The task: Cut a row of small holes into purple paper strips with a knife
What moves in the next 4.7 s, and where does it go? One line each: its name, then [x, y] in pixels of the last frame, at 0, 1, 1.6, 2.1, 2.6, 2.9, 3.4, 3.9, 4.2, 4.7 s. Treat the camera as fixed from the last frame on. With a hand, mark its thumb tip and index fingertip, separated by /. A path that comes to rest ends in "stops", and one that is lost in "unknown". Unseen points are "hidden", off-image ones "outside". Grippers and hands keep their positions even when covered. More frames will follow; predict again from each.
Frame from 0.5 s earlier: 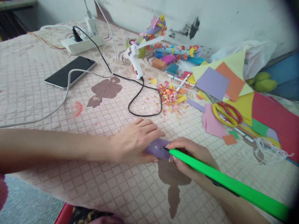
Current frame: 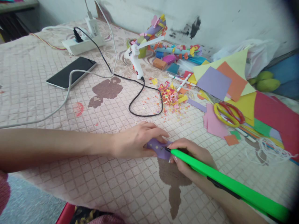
left hand: [162, 155]/[170, 141] [160, 155]/[169, 142] [160, 154]/[167, 142] [162, 155]/[164, 136] [160, 155]/[161, 137] [160, 152]/[162, 139] [160, 155]/[161, 137] [158, 154]/[161, 138] [161, 158]/[162, 137] [161, 155]/[171, 144]

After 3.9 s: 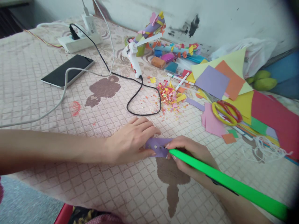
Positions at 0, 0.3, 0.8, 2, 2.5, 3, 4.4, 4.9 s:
green utility knife: [224, 179] [224, 179] [223, 175] [226, 167] [226, 167] [224, 163] [226, 173] [225, 172]
left hand: [157, 153]/[159, 137] [159, 157]/[160, 137] [160, 154]/[169, 143] [157, 155]/[168, 142] [158, 156]/[168, 141] [158, 157]/[166, 141] [160, 158]/[166, 141] [156, 157]/[174, 140]

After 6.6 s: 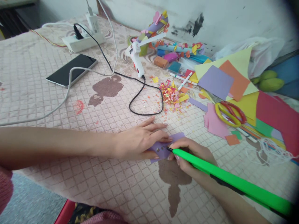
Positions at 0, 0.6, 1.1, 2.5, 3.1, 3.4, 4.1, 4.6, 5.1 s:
left hand: [158, 157]/[170, 142] [159, 157]/[174, 141] [159, 158]/[171, 141] [161, 160]/[174, 142] stops

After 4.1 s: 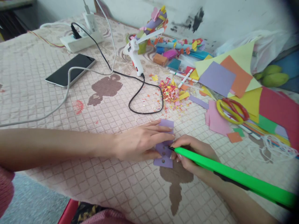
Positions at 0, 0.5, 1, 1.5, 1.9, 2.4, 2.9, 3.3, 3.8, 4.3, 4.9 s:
left hand: [164, 156]/[174, 140] [163, 157]/[173, 144] [164, 159]/[174, 145] [168, 160]/[174, 142] [170, 160]/[173, 141] [166, 156]/[172, 145] [166, 156]/[171, 145] [165, 156]/[171, 144] [166, 157]/[170, 144] [164, 153]/[175, 144] [162, 151]/[172, 143]

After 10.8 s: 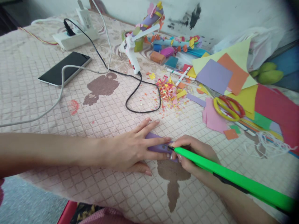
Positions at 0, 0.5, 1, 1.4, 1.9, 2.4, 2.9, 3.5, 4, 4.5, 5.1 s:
left hand: [149, 172]/[171, 157] [148, 173]/[169, 160] [148, 171]/[171, 159] [151, 173]/[171, 159] [148, 172]/[171, 159] [151, 178]/[172, 160] [148, 164]/[170, 160] [152, 175]/[172, 159] [148, 159]/[168, 158] [151, 166]/[170, 161] [150, 164]/[171, 160]

